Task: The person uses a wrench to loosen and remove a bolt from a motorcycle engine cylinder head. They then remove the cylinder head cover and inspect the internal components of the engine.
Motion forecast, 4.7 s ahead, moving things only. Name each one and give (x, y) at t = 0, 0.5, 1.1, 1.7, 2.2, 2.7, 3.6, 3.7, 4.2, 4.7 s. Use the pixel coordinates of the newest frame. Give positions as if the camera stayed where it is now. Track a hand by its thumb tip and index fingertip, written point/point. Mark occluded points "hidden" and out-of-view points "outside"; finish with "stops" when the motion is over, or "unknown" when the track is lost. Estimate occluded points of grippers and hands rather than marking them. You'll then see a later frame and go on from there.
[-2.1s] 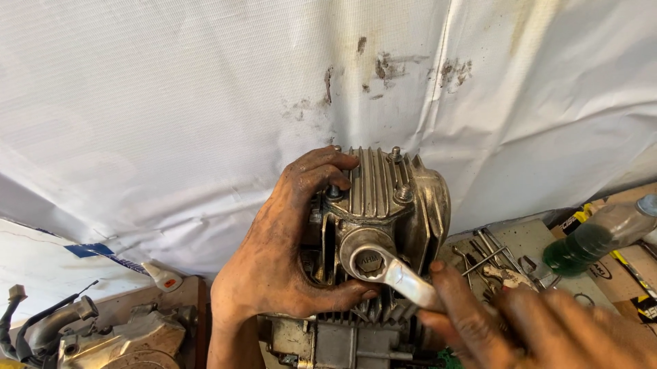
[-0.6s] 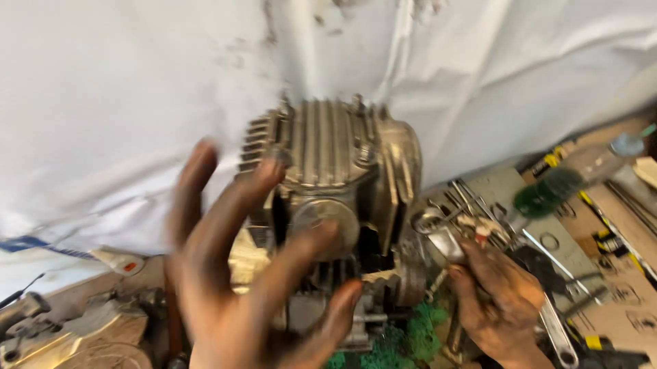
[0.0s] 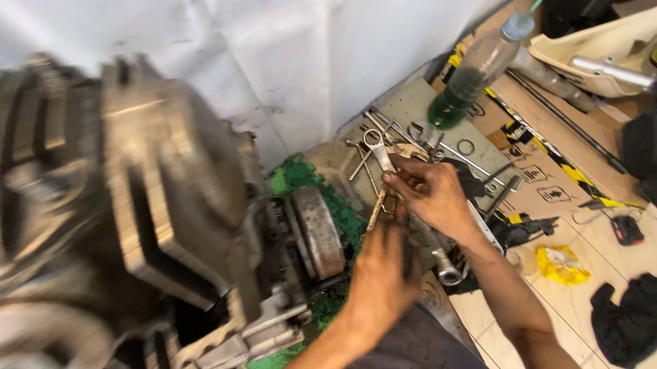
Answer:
silver ring wrench: (411, 205) (412, 194) (399, 228) stops
round metal valve cap: (43, 344) (43, 344) (43, 344) (43, 344) (93, 272) (94, 270) (88, 270) (86, 273) (67, 284) (105, 269)
left hand: (419, 260)/(412, 238) (419, 249)/(412, 214) (441, 260)/(429, 222) (293, 328)/(266, 308) (88, 317)/outside (121, 311)/outside (149, 356)/(45, 321) (149, 358)/(55, 329) outside outside/(21, 289)
right hand: (389, 178)/(393, 159) (404, 169)/(410, 154) (398, 167)/(399, 150) (212, 311)/(184, 274) (117, 334)/(33, 239) (133, 317)/(85, 232) (125, 275)/(23, 242) (111, 275)/outside (124, 345)/(12, 214) (161, 291)/(108, 235)

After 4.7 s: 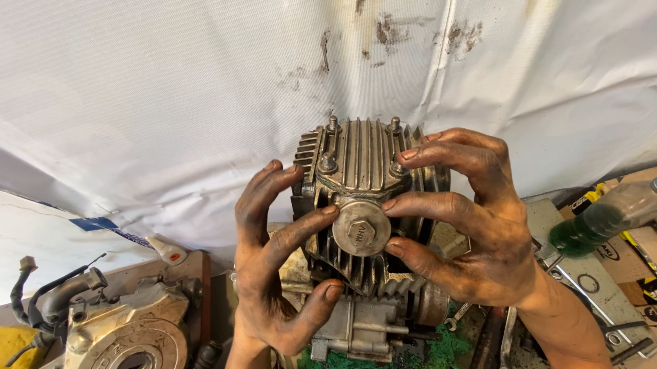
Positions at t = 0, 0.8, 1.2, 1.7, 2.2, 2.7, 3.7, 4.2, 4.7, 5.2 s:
round metal valve cap: (361, 230) (358, 237) (346, 244) (369, 257) outside outside (261, 347) hidden hidden hidden
left hand: (339, 287)/(332, 220) (363, 270)/(322, 231) (372, 278)/(331, 215) (381, 281)/(351, 241) outside outside (246, 368)/(232, 355) outside/(241, 355) (303, 340)/(296, 327) (360, 279)/(316, 234)
right hand: (385, 255)/(395, 212) (386, 240)/(377, 198) (371, 266)/(374, 234) (391, 267)/(396, 251) outside outside outside/(256, 355) outside/(253, 348) outside/(344, 354) (466, 253)/(476, 205)

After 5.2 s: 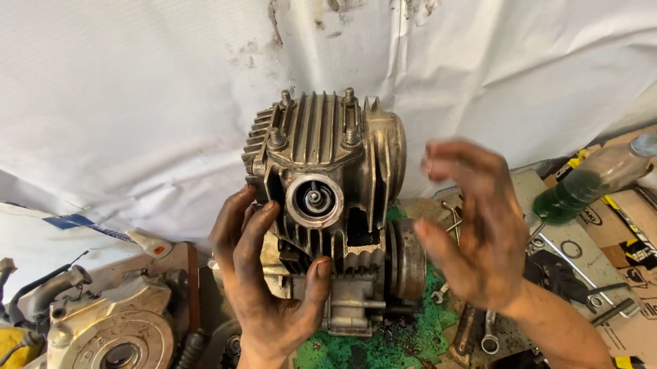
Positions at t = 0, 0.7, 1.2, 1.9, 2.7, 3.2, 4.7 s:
motorcycle engine with finned cylinder head: (328, 225) (334, 219) (335, 222) (340, 220) (343, 223) (338, 236) (355, 251)
left hand: (321, 251)/(273, 206) (287, 201)/(239, 143) (263, 144)/(284, 92) (274, 154)/(289, 82) (279, 177)/(293, 108) (237, 230)/(268, 129) (245, 271)/(274, 150)
right hand: (425, 220)/(432, 171) (403, 185)/(407, 108) (410, 179)/(405, 104) (354, 203)/(394, 93) (354, 233)/(390, 118) (354, 268)/(414, 134) (352, 329)/(401, 219)

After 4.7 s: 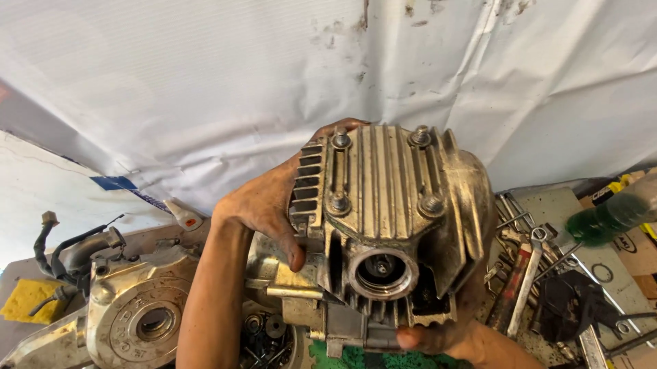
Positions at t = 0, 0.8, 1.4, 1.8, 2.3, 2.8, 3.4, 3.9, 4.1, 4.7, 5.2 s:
motorcycle engine with finned cylinder head: (380, 246) (378, 256) (371, 241) (374, 240) (364, 245) (364, 241) (376, 237) (385, 231) stops
left hand: (278, 258)/(314, 137) (301, 326)/(311, 144) (349, 315)/(300, 142) (371, 314)/(297, 153) (347, 279)/(276, 173) (383, 291)/(278, 172) (400, 278)/(285, 174) (403, 271)/(297, 163) (401, 272)/(293, 164) (397, 277)/(303, 150) (389, 278)/(305, 143)
right hand: (399, 329)/(456, 222) (411, 280)/(441, 184) (421, 269)/(420, 202) (429, 263)/(414, 200) (446, 211)/(404, 141) (455, 182)/(390, 128) (468, 181)/(441, 130) (436, 235)/(447, 125) (437, 245)/(438, 123) (433, 258)/(474, 85) (428, 270)/(454, 101)

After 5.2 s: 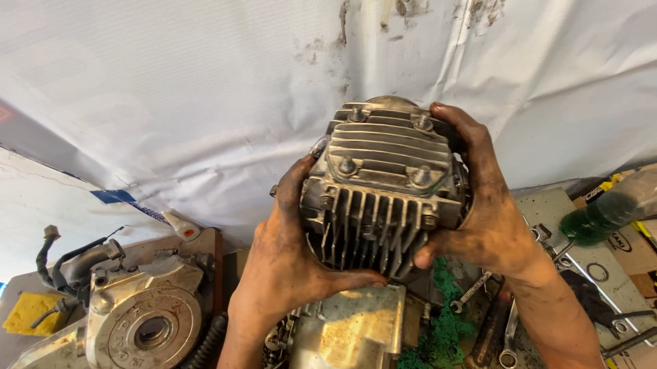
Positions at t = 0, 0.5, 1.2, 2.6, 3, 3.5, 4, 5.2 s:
motorcycle engine with finned cylinder head: (375, 231) (381, 225) (379, 227) (371, 257) (369, 289) (348, 272) (338, 278) (331, 248)
left hand: (381, 276)/(302, 149) (363, 273)/(308, 174) (355, 275)/(305, 177) (320, 304)/(292, 203) (332, 313)/(319, 216) (320, 298)/(297, 195) (324, 300)/(304, 198) (308, 250)/(293, 192)
right hand: (415, 265)/(436, 110) (426, 264)/(449, 121) (409, 264)/(444, 125) (369, 332)/(394, 167) (405, 366)/(329, 217) (348, 308)/(306, 217) (326, 306)/(307, 212) (345, 212)/(321, 151)

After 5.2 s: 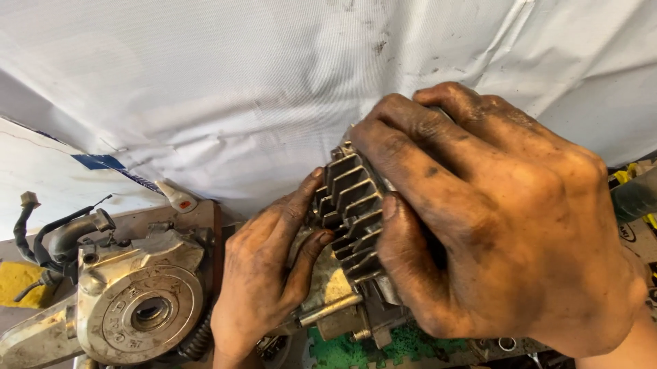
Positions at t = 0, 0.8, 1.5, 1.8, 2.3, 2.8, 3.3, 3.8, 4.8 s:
motorcycle engine with finned cylinder head: (364, 236) (383, 255) (432, 219) (422, 226) (423, 223) (431, 231) (450, 211) (428, 224) (427, 228)
left hand: (326, 233)/(312, 168) (429, 286)/(343, 205) (443, 314)/(346, 158) (417, 315)/(327, 187) (430, 301)/(338, 167) (419, 323)/(350, 185) (462, 311)/(399, 155) (444, 319)/(386, 148) (313, 272)/(305, 232)
right hand: (398, 200)/(370, 122) (392, 263)/(383, 174) (579, 160)/(506, 109) (559, 197)/(481, 129) (567, 170)/(483, 119) (578, 267)/(514, 169) (604, 221)/(525, 111) (468, 234)/(450, 133) (517, 269)/(497, 155)

